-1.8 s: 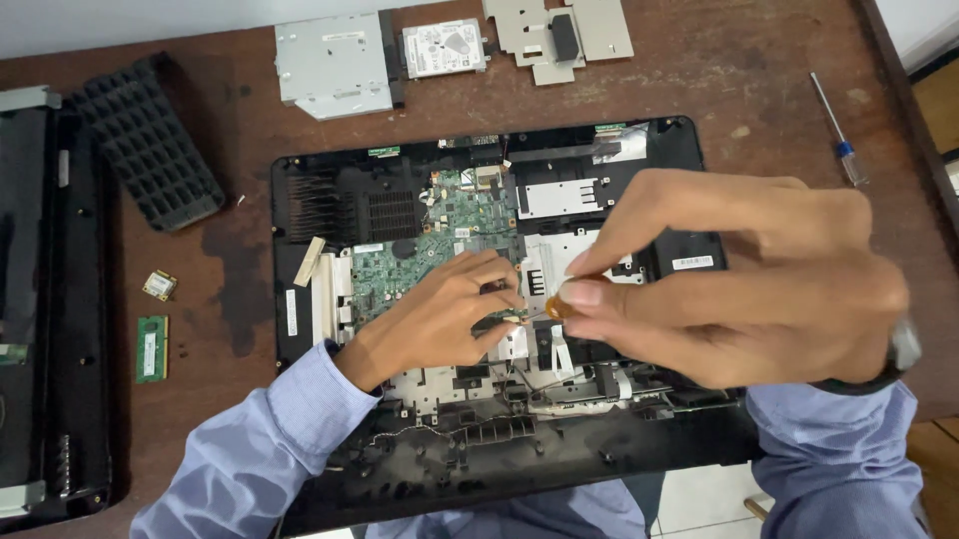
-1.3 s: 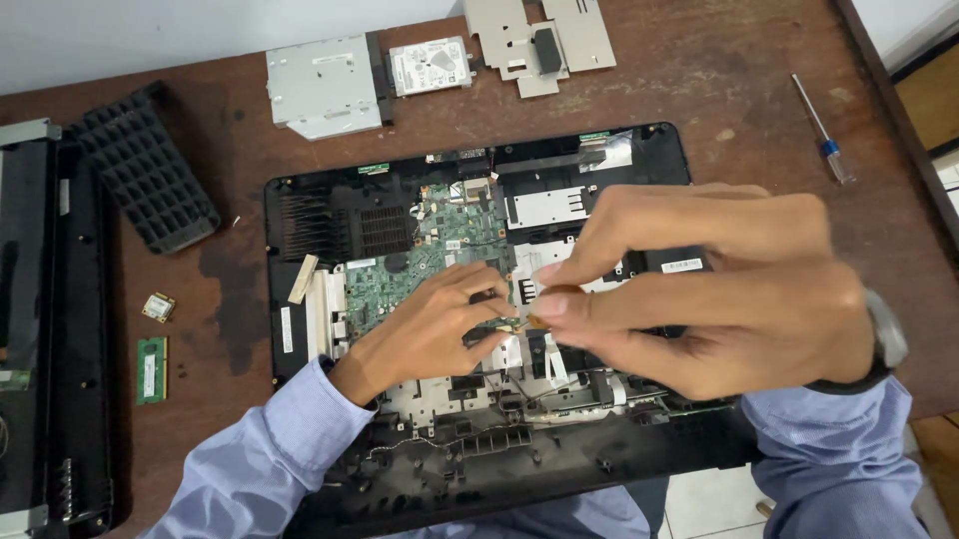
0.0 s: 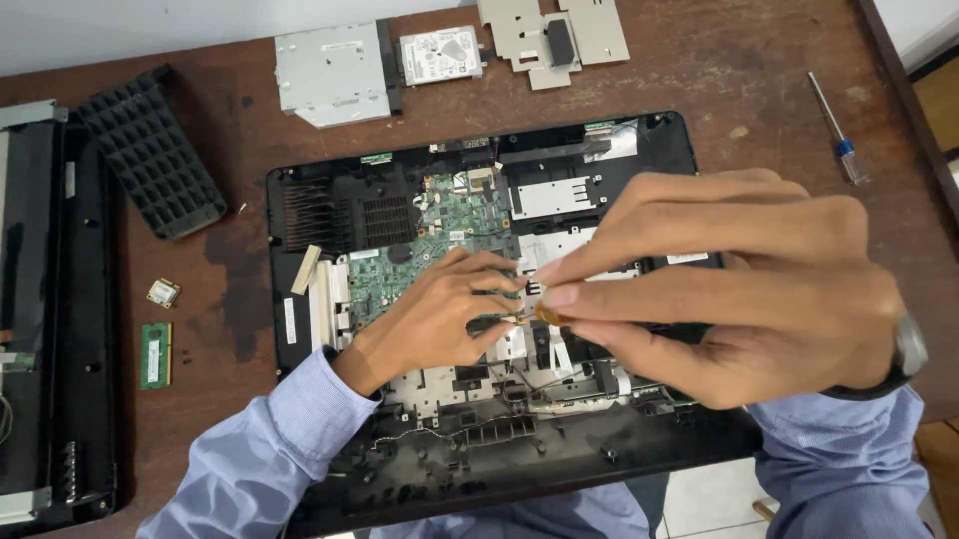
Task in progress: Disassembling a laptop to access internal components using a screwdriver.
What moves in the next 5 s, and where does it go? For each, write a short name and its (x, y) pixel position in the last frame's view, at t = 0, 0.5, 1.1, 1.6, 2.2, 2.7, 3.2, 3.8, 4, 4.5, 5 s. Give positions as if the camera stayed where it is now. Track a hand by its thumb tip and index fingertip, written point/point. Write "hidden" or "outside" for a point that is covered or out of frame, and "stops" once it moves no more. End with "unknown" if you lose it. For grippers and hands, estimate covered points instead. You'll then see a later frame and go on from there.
right hand: (564, 320)/(552, 308) (551, 328)/(550, 322) (571, 325)/(554, 309) (557, 335)/(562, 320) (566, 312)/(572, 304) (570, 318)/(564, 296) (559, 333)/(549, 318) (556, 338)/(562, 328) (559, 331)/(556, 327) (555, 343)/(544, 330) (549, 324)/(555, 318)

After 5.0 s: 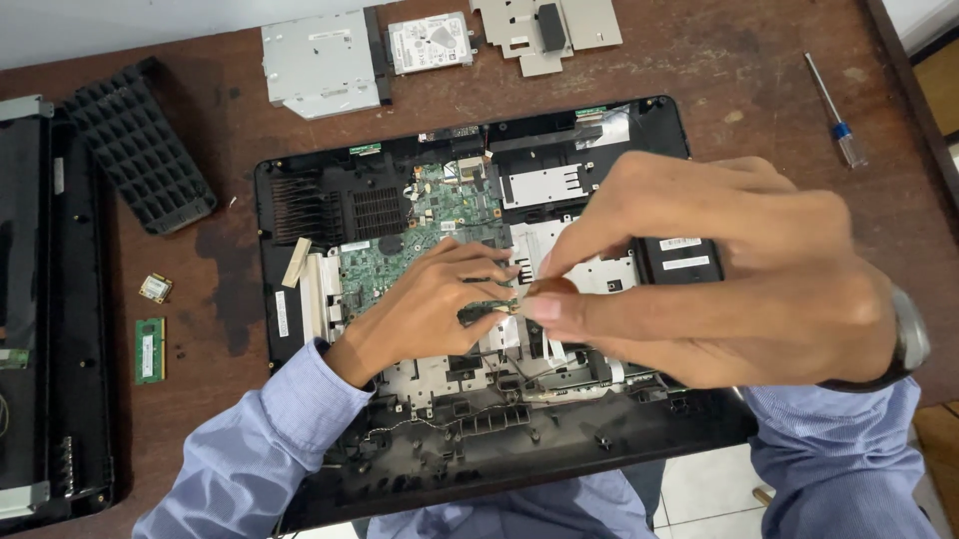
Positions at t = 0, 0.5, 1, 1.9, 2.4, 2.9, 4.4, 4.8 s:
right hand: (537, 314)/(542, 308) (545, 309)/(544, 310) (557, 320)/(552, 305) (549, 309)/(544, 298) (571, 306)/(542, 288) (552, 318)/(540, 290) (541, 329)/(547, 318) (541, 329)/(540, 319)

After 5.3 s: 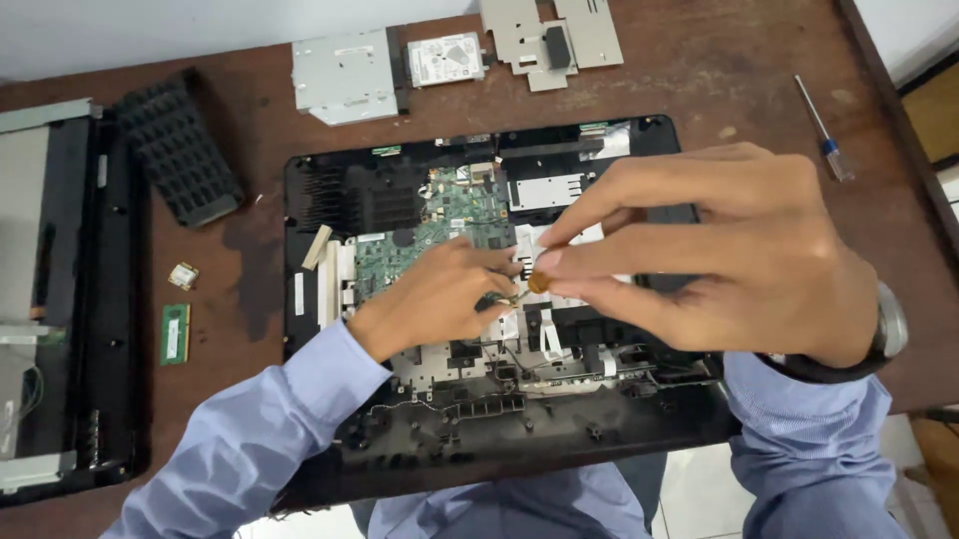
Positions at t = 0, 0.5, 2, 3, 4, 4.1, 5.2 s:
orange-handled screwdriver: (538, 281) (549, 278) (540, 276) (547, 274) (572, 248) (587, 239) (490, 243)
left hand: (512, 307)/(515, 298) (518, 307)/(527, 292) (516, 300)/(510, 304) (514, 299)/(508, 307) (513, 288)/(505, 291) (511, 283)/(503, 282) (429, 267)/(442, 266)
right hand: (551, 291)/(551, 278) (555, 298)/(567, 278) (554, 307)/(545, 275) (569, 294)/(553, 278) (627, 282)/(601, 222) (642, 267)/(618, 205) (543, 250)/(544, 222)

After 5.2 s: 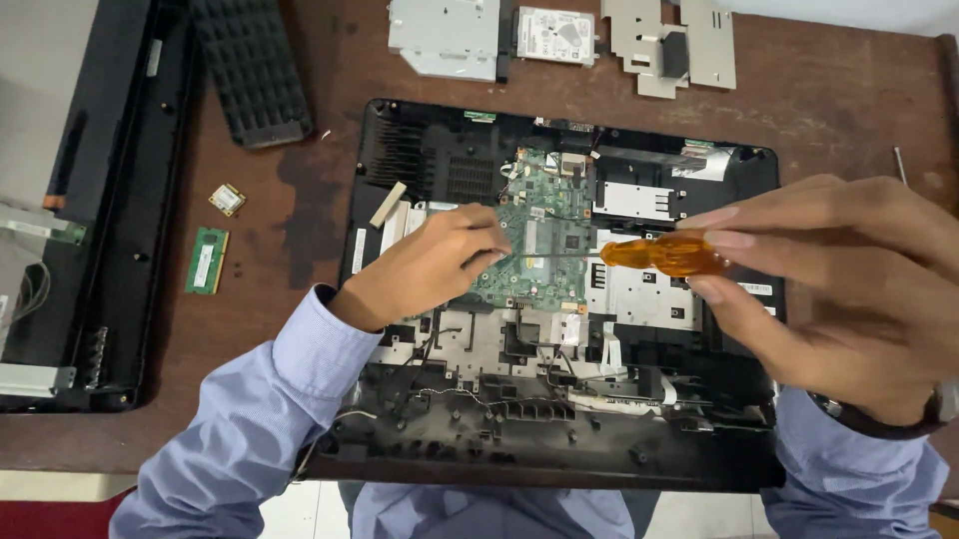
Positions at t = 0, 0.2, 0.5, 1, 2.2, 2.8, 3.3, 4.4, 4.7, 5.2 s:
orange-handled screwdriver: (637, 255) (638, 255) (626, 281) (619, 285) (589, 271) (591, 280) (589, 281) (590, 270) stops
left hand: (498, 254)/(508, 255) (491, 251)/(504, 252) (485, 256)/(505, 256) (519, 307)/(526, 301) (482, 244)/(499, 243) (479, 244)/(497, 241) (469, 234)/(488, 224) (488, 256)/(503, 262) stops
right hand: (700, 276)/(720, 248) (703, 279)/(722, 255) (689, 296)/(698, 259) (683, 310)/(691, 268) (622, 260)/(650, 235) (643, 285)/(643, 244) (630, 283)/(666, 265) (611, 276)/(651, 238) (620, 289)/(650, 252) (616, 267)/(640, 235)

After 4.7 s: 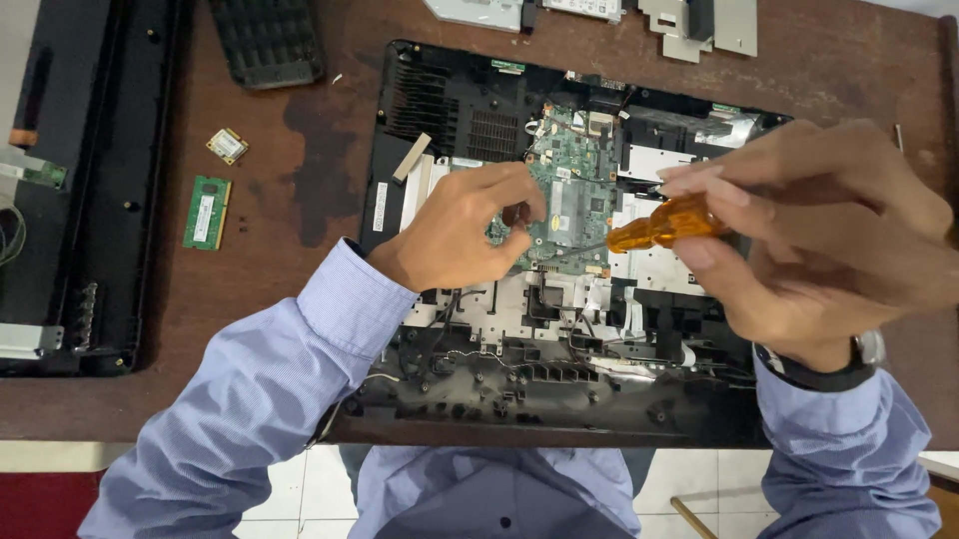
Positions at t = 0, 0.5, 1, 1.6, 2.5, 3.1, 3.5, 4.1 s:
left hand: (513, 217)/(533, 221) (515, 217)/(533, 222) (515, 218)/(534, 222) (517, 219)/(535, 221) (537, 296)/(548, 267) (548, 294)/(519, 295) (532, 202)/(533, 199) (539, 209)/(526, 210)
right hand: (684, 243)/(720, 205) (683, 220)/(715, 185) (692, 234)/(726, 188) (698, 229)/(746, 185) (680, 232)/(742, 193) (681, 233)/(727, 197) (677, 249)/(721, 191) (685, 236)/(730, 195)

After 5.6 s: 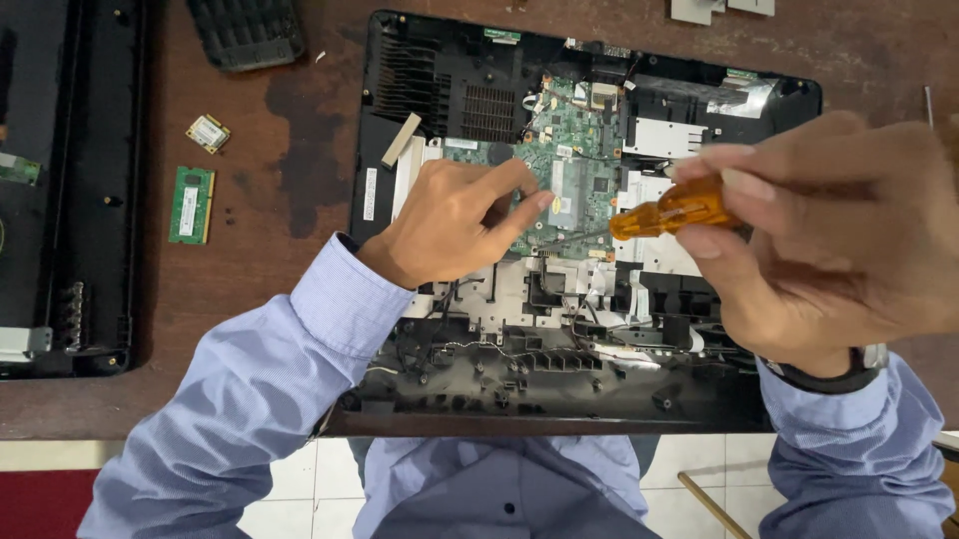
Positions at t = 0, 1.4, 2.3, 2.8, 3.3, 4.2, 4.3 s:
orange-handled screwdriver: (647, 219) (656, 242) (658, 223) (627, 217) (642, 212) (647, 212) (650, 217)
right hand: (682, 259)/(719, 214) (689, 268)/(721, 220) (702, 229)/(732, 196) (683, 225)/(696, 188) (697, 220)/(731, 200) (714, 218)/(741, 180) (709, 230)/(745, 192)

